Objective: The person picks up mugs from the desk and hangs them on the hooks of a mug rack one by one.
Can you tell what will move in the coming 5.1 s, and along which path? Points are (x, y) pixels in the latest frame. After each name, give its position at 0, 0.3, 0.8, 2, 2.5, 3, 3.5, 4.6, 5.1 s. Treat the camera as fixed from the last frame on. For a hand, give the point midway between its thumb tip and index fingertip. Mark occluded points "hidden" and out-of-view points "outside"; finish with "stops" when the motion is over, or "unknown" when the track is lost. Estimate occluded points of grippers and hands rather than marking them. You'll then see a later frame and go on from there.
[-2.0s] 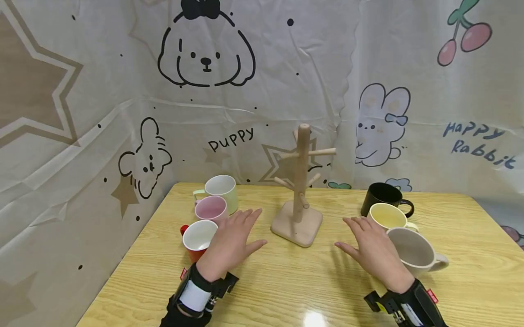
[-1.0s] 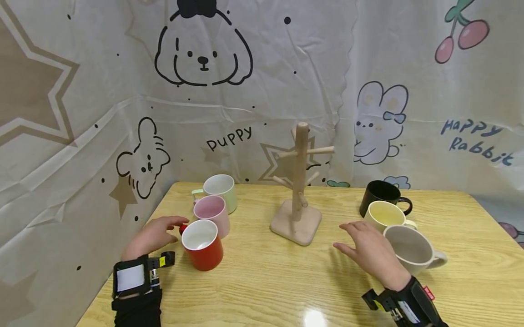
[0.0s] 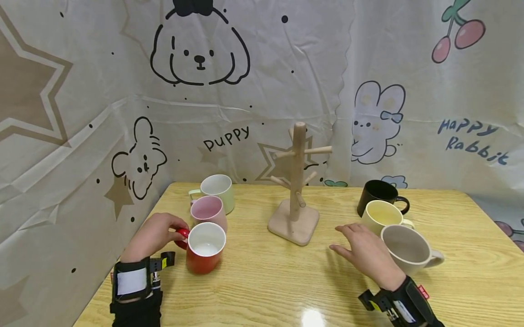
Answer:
red mug: (205, 248) (208, 250) (218, 247) (295, 252) (302, 258) (301, 257) (303, 255) (320, 244) (324, 224)
left hand: (186, 234) (188, 236) (200, 231) (268, 233) (274, 237) (273, 237) (274, 235) (262, 230) (264, 238)
right hand: (325, 234) (325, 235) (324, 235) (322, 233) (322, 232) (317, 223) (303, 235) (311, 228) (318, 212)

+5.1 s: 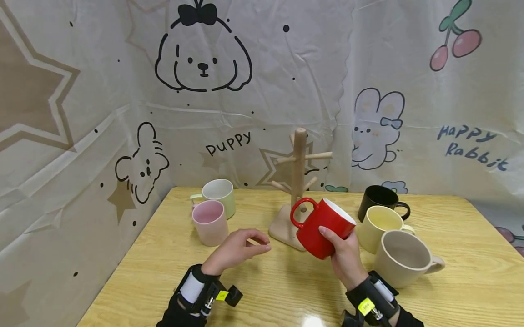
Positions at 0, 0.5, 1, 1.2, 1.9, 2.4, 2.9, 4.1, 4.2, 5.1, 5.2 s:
red mug: (325, 228) (322, 227) (321, 229) (317, 227) (306, 224) stops
left hand: (265, 242) (268, 251) (282, 261) (288, 266) (278, 265) (273, 265) (269, 259) (246, 247) stops
right hand: (319, 216) (316, 214) (314, 216) (313, 218) (306, 221) (303, 221) (325, 216) (305, 141) (300, 136) (289, 142) (289, 142)

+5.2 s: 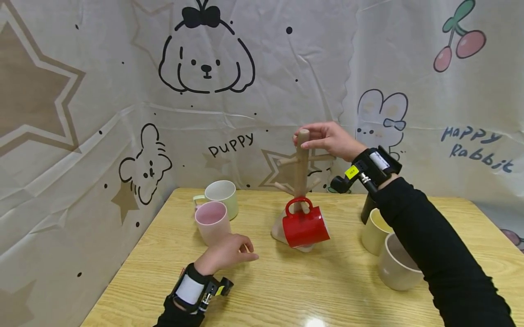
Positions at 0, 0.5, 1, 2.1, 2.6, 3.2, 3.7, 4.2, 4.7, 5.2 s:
red mug: (305, 226) (305, 226) (297, 226) (278, 214) stops
left hand: (250, 252) (250, 253) (250, 254) (250, 255) (250, 255) (250, 256) (249, 255) (250, 256) (252, 254) (245, 243)
right hand: (292, 143) (297, 142) (302, 141) (298, 145) (299, 144) (298, 143) (317, 131) (339, 209) (333, 231) (328, 237)

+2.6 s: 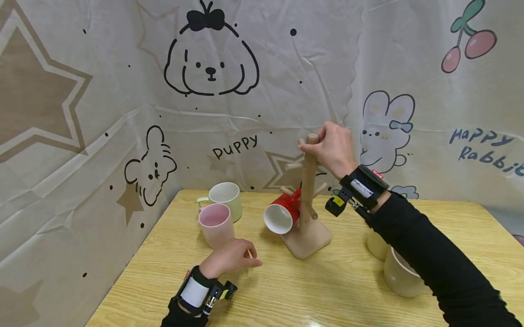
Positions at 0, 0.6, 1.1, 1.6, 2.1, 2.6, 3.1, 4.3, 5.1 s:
left hand: (253, 258) (253, 259) (252, 258) (254, 259) (255, 256) (248, 245) (193, 202) (200, 207) (195, 224)
right hand: (303, 146) (302, 145) (321, 133) (344, 213) (338, 234) (333, 241) (333, 244) (328, 249) (329, 249)

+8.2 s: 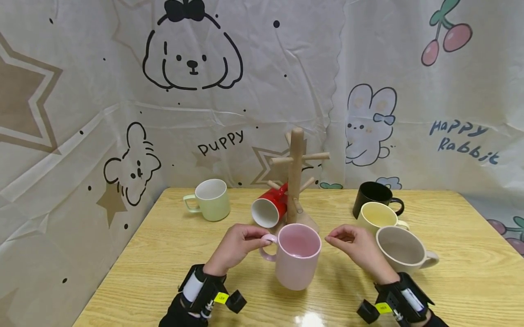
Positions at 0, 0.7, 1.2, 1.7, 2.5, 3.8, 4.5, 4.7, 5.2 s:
pink mug: (297, 256) (295, 257) (296, 255) (297, 254) (304, 252) (316, 233) (304, 228) stops
left hand: (267, 236) (264, 239) (265, 237) (267, 236) (260, 225) (260, 232) stops
right hand: (319, 234) (318, 231) (304, 230) (285, 234) (296, 235) (311, 221) (304, 223) stops

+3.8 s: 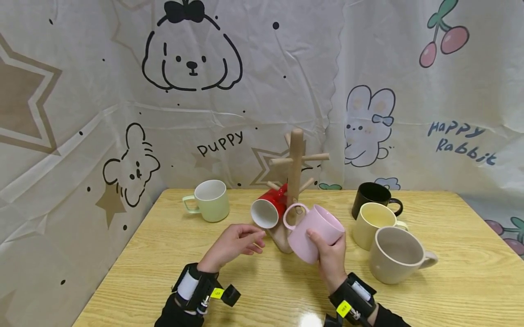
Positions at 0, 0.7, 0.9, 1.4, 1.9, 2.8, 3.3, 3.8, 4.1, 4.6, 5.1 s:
pink mug: (315, 233) (303, 229) stops
left hand: (260, 233) (261, 234) (260, 234) (260, 234) (260, 233) (257, 232) (253, 231) (248, 243) (245, 246) stops
right hand: (311, 221) (303, 224) (301, 225) (302, 225) (305, 222) (326, 211) (337, 199) (322, 168) (299, 140) (284, 138) (285, 144)

